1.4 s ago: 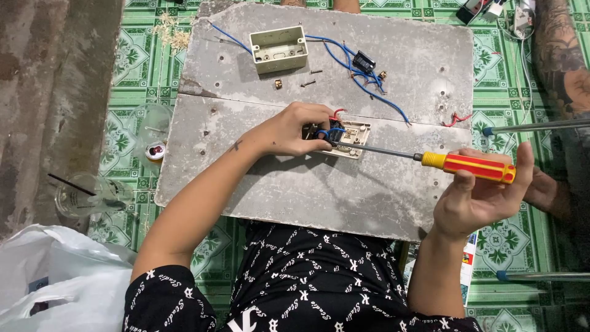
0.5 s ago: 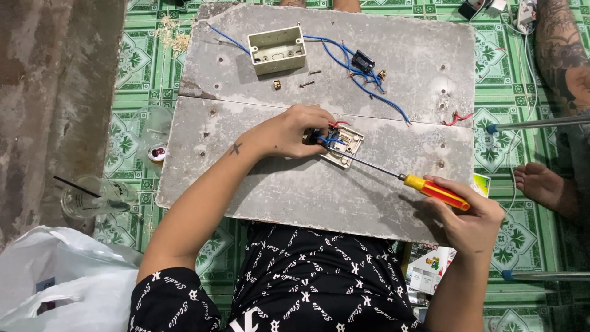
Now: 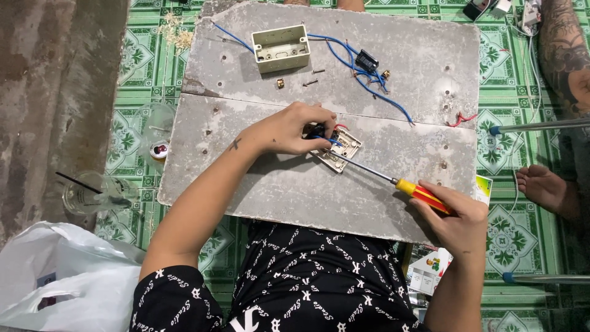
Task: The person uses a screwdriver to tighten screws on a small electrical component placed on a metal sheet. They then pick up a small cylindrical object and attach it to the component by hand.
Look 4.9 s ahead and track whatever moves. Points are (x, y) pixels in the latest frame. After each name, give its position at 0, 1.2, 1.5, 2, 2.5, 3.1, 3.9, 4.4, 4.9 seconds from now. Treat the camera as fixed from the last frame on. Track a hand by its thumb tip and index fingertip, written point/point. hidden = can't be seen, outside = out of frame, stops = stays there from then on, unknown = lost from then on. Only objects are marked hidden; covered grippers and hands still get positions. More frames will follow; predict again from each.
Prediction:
red and yellow screwdriver: (399, 184) (390, 196) (390, 196) (390, 195) (388, 195) (389, 191) stops
right hand: (413, 203)/(423, 184) (398, 211)/(399, 196) (397, 208)/(403, 198) (400, 211)/(407, 198) (386, 219)/(401, 191) (393, 215)/(404, 194) (395, 211)/(402, 191) (394, 211)/(403, 192) (395, 211)/(406, 194)

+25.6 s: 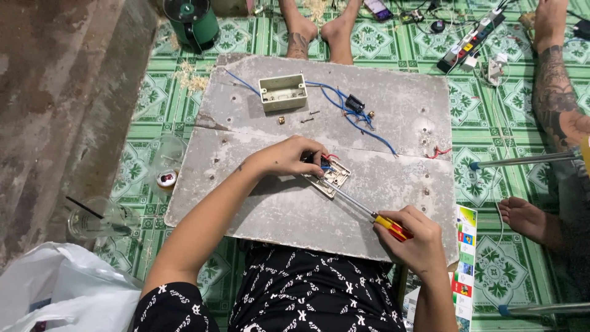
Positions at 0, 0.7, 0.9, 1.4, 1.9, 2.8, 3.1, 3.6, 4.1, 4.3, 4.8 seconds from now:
red and yellow screwdriver: (378, 219) (379, 218) (380, 217) (381, 216) (382, 218) (388, 211) (392, 208) (397, 199) (393, 199) (392, 198) (389, 211)
left hand: (323, 175)/(315, 171) (325, 175)/(317, 171) (326, 175)/(319, 171) (327, 173)/(319, 170) (327, 173)/(320, 170) (324, 170)/(319, 171) (323, 156)/(323, 163) (317, 176)/(321, 168) stops
right hand: (377, 226)/(380, 215) (379, 226)/(379, 214) (380, 223)/(376, 215) (384, 222)/(381, 213) (386, 223)/(384, 212) (393, 220)/(392, 210) (398, 217)/(396, 208) (400, 209)/(397, 203) (398, 210)/(392, 203) (388, 213)/(391, 201) (392, 221)/(394, 210)

